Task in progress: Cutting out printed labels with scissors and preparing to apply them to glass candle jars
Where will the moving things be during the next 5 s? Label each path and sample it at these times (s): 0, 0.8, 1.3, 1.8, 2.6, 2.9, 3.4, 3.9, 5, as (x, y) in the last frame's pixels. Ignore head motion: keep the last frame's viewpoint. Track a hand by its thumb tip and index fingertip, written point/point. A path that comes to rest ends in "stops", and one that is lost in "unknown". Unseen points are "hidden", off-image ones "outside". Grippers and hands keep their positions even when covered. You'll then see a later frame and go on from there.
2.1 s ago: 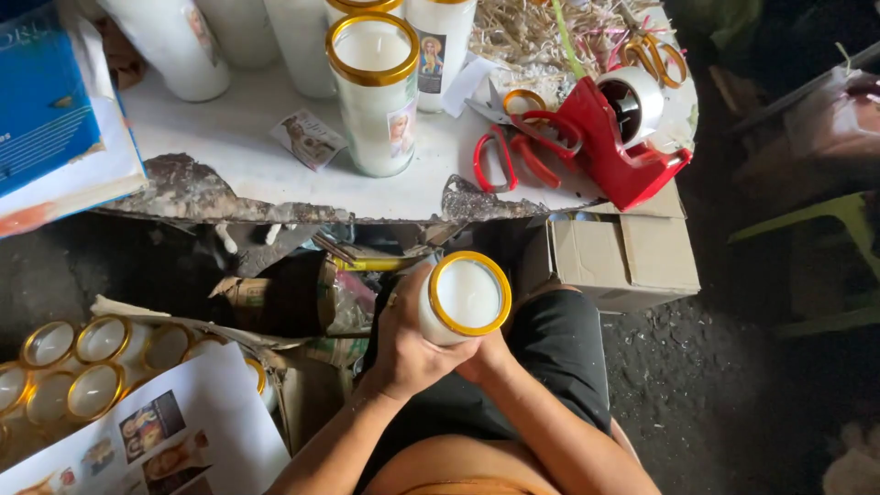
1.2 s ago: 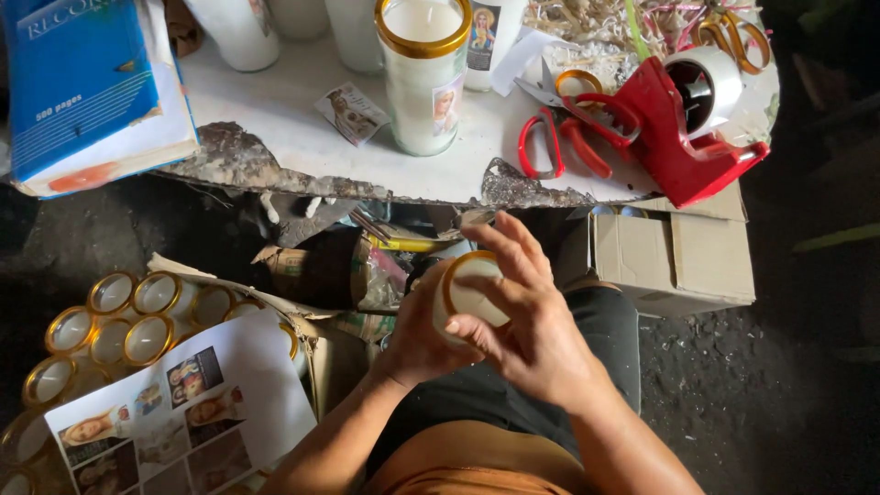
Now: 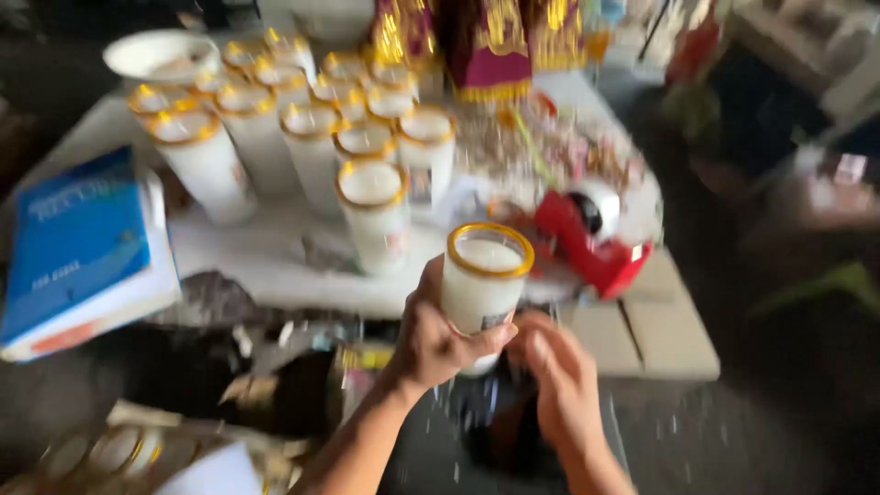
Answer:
gold-rimmed glass candle with dark portrait label: (483, 292) (481, 376) (481, 357) (438, 242) (419, 233) (419, 233) (419, 233) (419, 233) (390, 250)
small cut-out picture label: (327, 254) (327, 254) (327, 254) (327, 254) (315, 249) (308, 276) (420, 354) (457, 372) (476, 347)
left hand: (506, 303)/(487, 266) (506, 412)/(473, 340) (494, 399)/(452, 326) (459, 286)/(409, 221) (311, 253)/(287, 233) (307, 289)/(287, 244) (424, 383)/(409, 324) (434, 341)/(426, 328) (425, 303)/(369, 239)
right hand: (530, 326)/(516, 317) (526, 373)/(514, 328) (526, 450)/(496, 377) (476, 384)/(467, 348) (434, 397)/(431, 366) (428, 391)/(426, 365) (427, 368)/(427, 364) (470, 357)/(476, 353) (501, 346)/(503, 346)

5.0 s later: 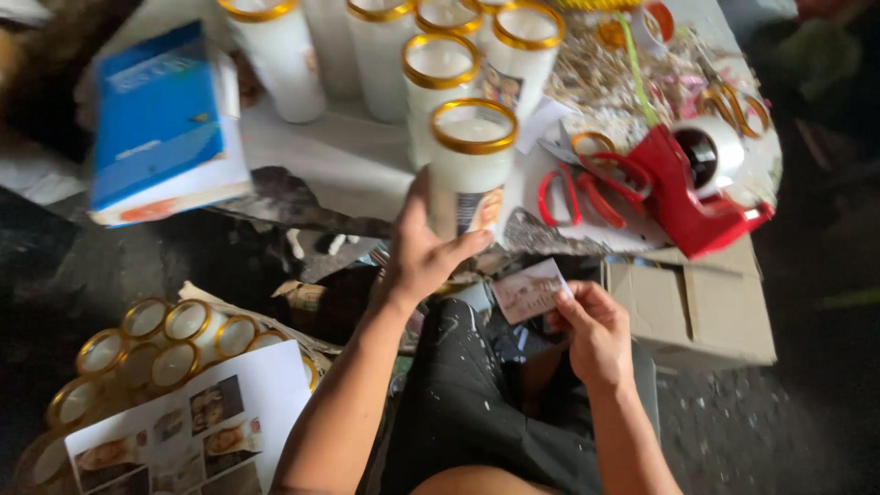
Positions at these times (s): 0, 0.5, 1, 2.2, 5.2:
gold-rimmed glass candle with dark portrait label: (469, 172) (491, 141) (492, 152) stops
small cut-out picture label: (529, 290) (498, 313) (485, 333) hidden hidden
gold-rimmed glass candle with pale portrait label: (279, 58) (279, 58) (282, 50) (370, 128) (370, 128)
gold-rimmed white glass candle: (333, 45) (333, 45) (333, 45) (333, 45) (322, 12)
gold-rimmed glass candle with bluish label: hidden outside outside outside (302, 96)
left hand: (497, 235)/(445, 158) (492, 203)/(442, 161) (307, 49)/(261, 17) (342, 8)/(314, 5) outside
right hand: (558, 294)/(559, 294) (522, 311)/(521, 313) (504, 328)/(501, 325) unknown

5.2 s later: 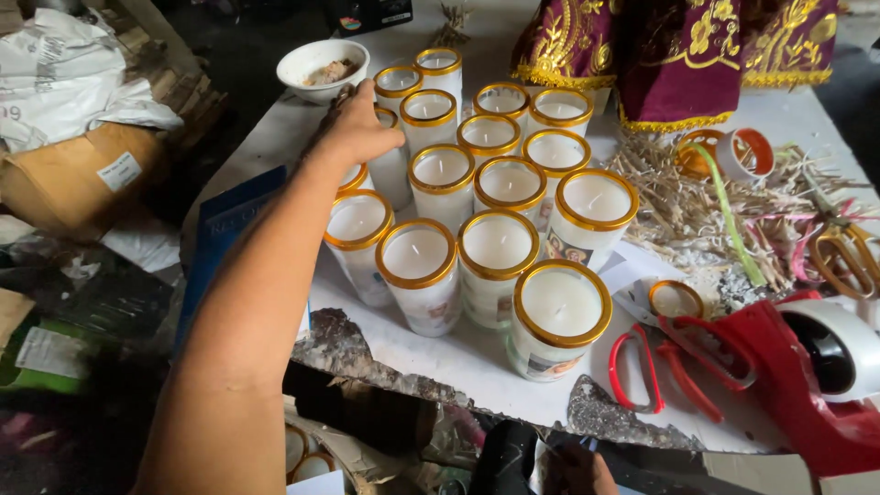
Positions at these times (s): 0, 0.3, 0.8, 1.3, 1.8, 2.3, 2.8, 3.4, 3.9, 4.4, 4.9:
small cut-out picture label: hidden hidden hidden (540, 459) (538, 441) (561, 464) (591, 494) (637, 480) (622, 467) stops
gold-rimmed white glass candle: (386, 158) (388, 161) (388, 161) (345, 85) (363, 465) outside outside outside (509, 494) outside outside
left hand: (408, 135)/(365, 96) (402, 142)/(372, 82) (408, 139)/(364, 81) (349, 71)/(301, 30) (289, 453)/(291, 277) outside/(541, 472) outside/(515, 475) outside/(478, 449) outside/(480, 461) outside/(493, 471) outside

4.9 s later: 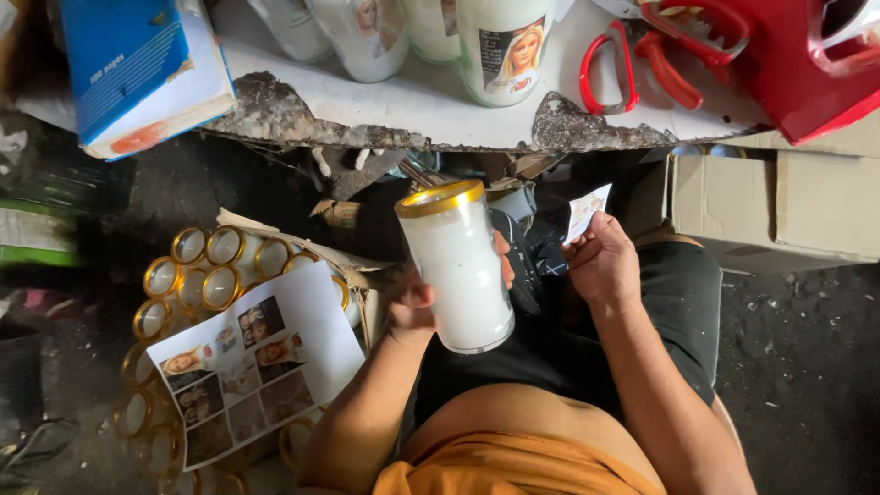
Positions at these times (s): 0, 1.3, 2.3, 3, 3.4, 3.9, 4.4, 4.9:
small cut-out picture label: (587, 214) (585, 241) (476, 299) (475, 293) (476, 289) (471, 280) (460, 260) (468, 286)
gold-rimmed white glass candle: (457, 267) (476, 293) (476, 292) (480, 284) (482, 282) (480, 276) (466, 273) (478, 279)
left hand: (469, 292)/(500, 205) (487, 311)/(469, 260) (479, 286)/(472, 257) (481, 306)/(476, 275) (482, 308)/(474, 270) (476, 301)/(469, 263) (466, 279)/(457, 248) (474, 308)/(465, 266)
right hand: (600, 216)/(592, 220) (607, 239)/(602, 247) (499, 293)/(512, 278) (497, 295)/(510, 281) (502, 294)/(511, 283) (532, 266)/(520, 281) (520, 274)/(513, 266) (516, 289)/(513, 280)

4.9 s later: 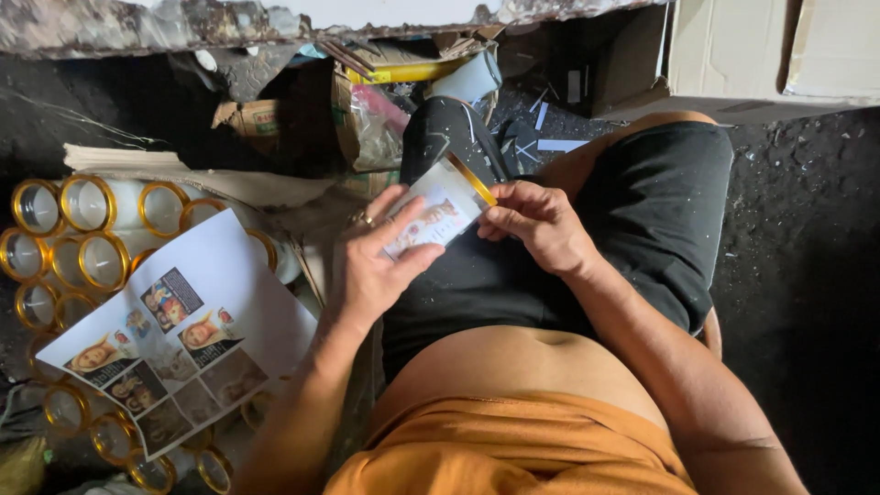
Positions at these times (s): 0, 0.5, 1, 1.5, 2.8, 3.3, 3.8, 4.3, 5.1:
small cut-out picture label: (425, 226) (434, 227) (421, 193) (421, 192) (443, 205) (440, 213) (433, 207) (421, 218) (447, 205)
gold-rimmed white glass candle: (437, 210) (437, 212) (428, 200) (429, 201) (441, 196) (443, 201) (439, 200) (421, 209) (445, 194)
strip of clear tape: hidden hidden hidden hidden hidden hidden outside outside (495, 178)
left hand: (437, 250)/(417, 200) (446, 254)/(427, 209) (430, 220)/(411, 177) (439, 221)/(413, 173) (455, 236)/(435, 197) (446, 232)/(431, 196) (441, 226)/(424, 192) (430, 228)/(424, 215) (457, 226)/(440, 191)
right hand: (487, 214)/(482, 201) (484, 215)/(480, 204) (478, 193)/(472, 184) (482, 189)/(475, 176) (820, 25)/(806, 47) outside outside outside (514, 157)/(529, 147)

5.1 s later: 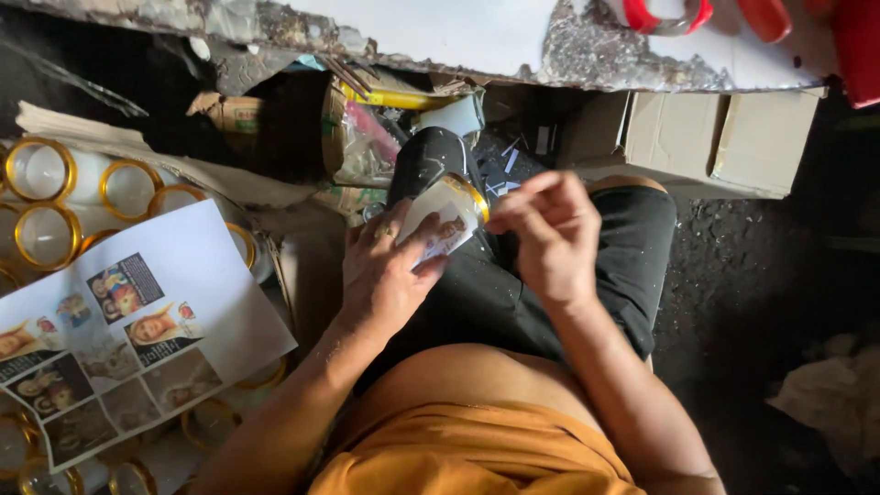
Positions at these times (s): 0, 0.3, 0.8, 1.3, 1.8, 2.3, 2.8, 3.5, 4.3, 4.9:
small cut-out picture label: (440, 231) (442, 234) (447, 239) (438, 225) (434, 226) (438, 228) (424, 228) (421, 221) (418, 217) (450, 234)
gold-rimmed white glass candle: (440, 220) (438, 220) (439, 219) (435, 213) (435, 215) (435, 215) (431, 218) (424, 214) (424, 211) (452, 226)
strip of clear tape: (492, 213) (468, 213) (460, 212) (460, 216) (455, 214) hidden hidden hidden hidden hidden
strip of clear tape: hidden hidden hidden hidden hidden hidden hidden outside outside (747, 172)
left hand: (446, 252)/(437, 217) (444, 255)/(436, 218) (444, 258)/(442, 222) (443, 253)/(433, 212) (437, 245)/(427, 203) (439, 253)/(434, 214) (427, 249)/(416, 208) (424, 244)/(413, 203) (426, 247)/(410, 201) (456, 221)/(445, 215)
right hand: (512, 197)/(526, 190) (470, 221)/(483, 212) (460, 203)/(476, 216) (467, 236)/(480, 231) (460, 228)/(480, 231) (451, 234)/(438, 189) outside outside outside (720, 171)/(775, 149)

